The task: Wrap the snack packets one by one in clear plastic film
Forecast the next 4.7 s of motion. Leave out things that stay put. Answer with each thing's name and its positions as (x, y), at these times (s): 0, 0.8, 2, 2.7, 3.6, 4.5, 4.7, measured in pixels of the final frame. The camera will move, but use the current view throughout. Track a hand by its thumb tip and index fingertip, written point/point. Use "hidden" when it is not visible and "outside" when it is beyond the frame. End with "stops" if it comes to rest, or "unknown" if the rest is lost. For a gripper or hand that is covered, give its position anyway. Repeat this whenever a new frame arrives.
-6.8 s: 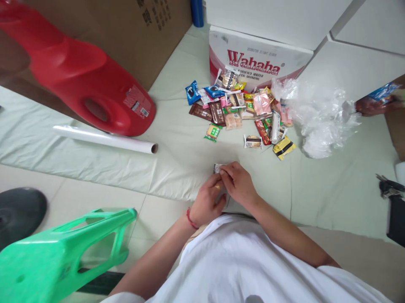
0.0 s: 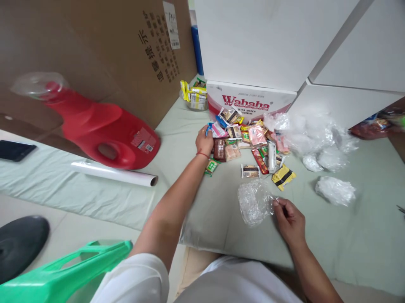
clear plastic film sheet: (255, 202) (254, 201) (254, 201) (257, 201) (250, 203) (250, 209) (258, 211)
clear tub of yellow and green snacks: (196, 95) (196, 95) (192, 105) (186, 133) stops
right hand: (274, 203)/(273, 203) (274, 204)/(272, 204) (274, 205)/(273, 204) (274, 207)/(268, 208) (280, 219)/(279, 210) (239, 229)/(238, 224) (238, 232)/(238, 218)

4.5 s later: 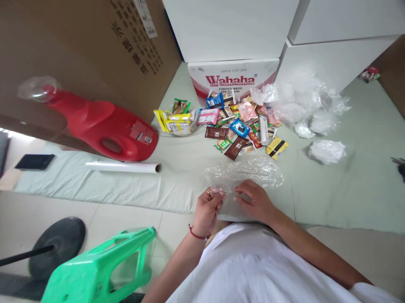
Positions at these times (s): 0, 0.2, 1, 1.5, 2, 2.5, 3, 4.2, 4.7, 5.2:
clear plastic film sheet: (244, 177) (250, 177) (248, 193) (252, 191) (248, 192) (226, 184) (228, 178) (232, 183) (230, 184) (230, 187)
left hand: (226, 191)/(224, 193) (232, 194)/(230, 194) (202, 198)/(199, 201) (223, 200)/(217, 194) (222, 173)/(220, 176) (203, 164)/(202, 167) (203, 161)/(200, 162) (208, 163)/(205, 166) (202, 161)/(198, 164) (208, 164)/(204, 164)
right hand: (236, 194)/(235, 191) (234, 196)/(234, 185) (260, 154)/(259, 158) (227, 157)/(227, 158) (230, 161)/(233, 159) (232, 174)/(228, 173) (256, 184)/(250, 181) (215, 225)/(215, 230) (204, 226)/(202, 220) (196, 231)/(194, 227)

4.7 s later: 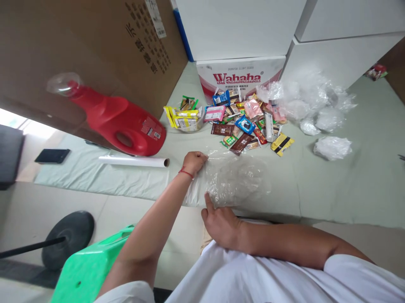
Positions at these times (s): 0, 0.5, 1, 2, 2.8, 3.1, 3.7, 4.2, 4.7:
clear plastic film sheet: (235, 179) (236, 182) (236, 182) (233, 179) (238, 181) (240, 181) (229, 185) (225, 187) (225, 187)
brown cocoa snack packet: (241, 143) (241, 143) (241, 143) (241, 143) (229, 124) (223, 124) (230, 164) (221, 174) (220, 174)
brown cocoa snack packet: (222, 130) (222, 130) (222, 130) (222, 130) (222, 130) (216, 129) (224, 166) (220, 176) (220, 176)
left hand: (208, 157)/(205, 160) (214, 159)/(211, 159) (222, 172)/(223, 162) (217, 169)/(213, 156) (218, 169)/(215, 156) (218, 169)/(214, 156) (212, 163)/(213, 153) (207, 162)/(211, 154) (208, 162)/(212, 154)
right hand: (211, 219)/(209, 213) (203, 223)/(201, 220) (255, 164)/(258, 160) (253, 189)/(246, 188) (229, 132)/(236, 126) (220, 134)/(221, 125) (233, 173)/(230, 157) (228, 179)/(223, 167) (228, 179)/(225, 171)

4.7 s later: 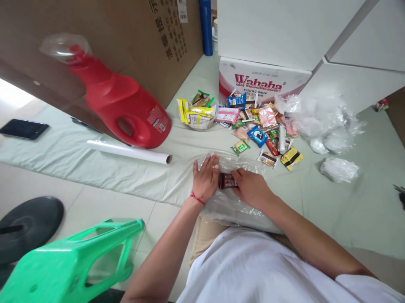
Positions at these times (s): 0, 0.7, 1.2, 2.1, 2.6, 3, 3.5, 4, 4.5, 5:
clear plastic film sheet: (231, 195) (231, 189) (228, 185) (233, 172) (235, 173) (234, 174) (222, 182) (228, 184) (244, 184) (247, 185)
brown cocoa snack packet: (228, 180) (233, 182) (230, 182) (232, 182) (237, 183) (236, 183) (229, 184) stops
left hand: (217, 166)/(220, 157) (210, 164)/(216, 155) (212, 172)/(214, 167) (205, 171)/(202, 160) (229, 188)/(238, 181) (231, 187)/(238, 181) (191, 183)/(196, 185) (208, 183)/(205, 182) (233, 193)/(239, 179) (231, 196)/(239, 179)
right hand: (235, 187)/(233, 177) (241, 217)/(238, 190) (244, 191)/(239, 191) (258, 174)/(256, 165) (237, 159)/(237, 155) (236, 157)/(234, 159) (230, 202)/(229, 200) (232, 206)/(224, 194) (253, 177)/(249, 178) (261, 178)/(263, 180)

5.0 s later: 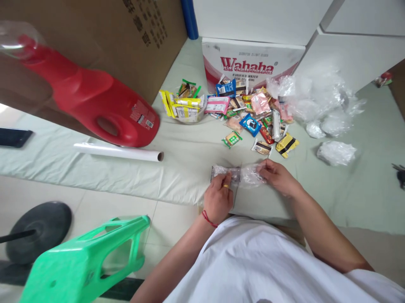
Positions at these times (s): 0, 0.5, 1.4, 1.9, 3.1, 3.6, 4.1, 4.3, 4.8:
clear plastic film sheet: (240, 176) (219, 174) (230, 175) (237, 168) (365, 115) hidden hidden hidden hidden
brown cocoa snack packet: (227, 176) (219, 174) (229, 176) (236, 169) (364, 118) hidden hidden hidden hidden
crumpled clear plastic film: hidden hidden hidden hidden hidden hidden (316, 126) (313, 125) (288, 160)
left hand: (226, 188)/(232, 171) (229, 189)/(234, 181) (227, 191)/(229, 168) (230, 167)/(235, 167) unknown
right hand: (254, 168)/(257, 170) (224, 169)/(222, 172) (233, 203)/(228, 203) (258, 181)/(246, 173) (371, 101)/(374, 108) (394, 100)/(390, 103) (319, 136)/(316, 137) (317, 135)/(311, 136) (289, 173)/(288, 176)

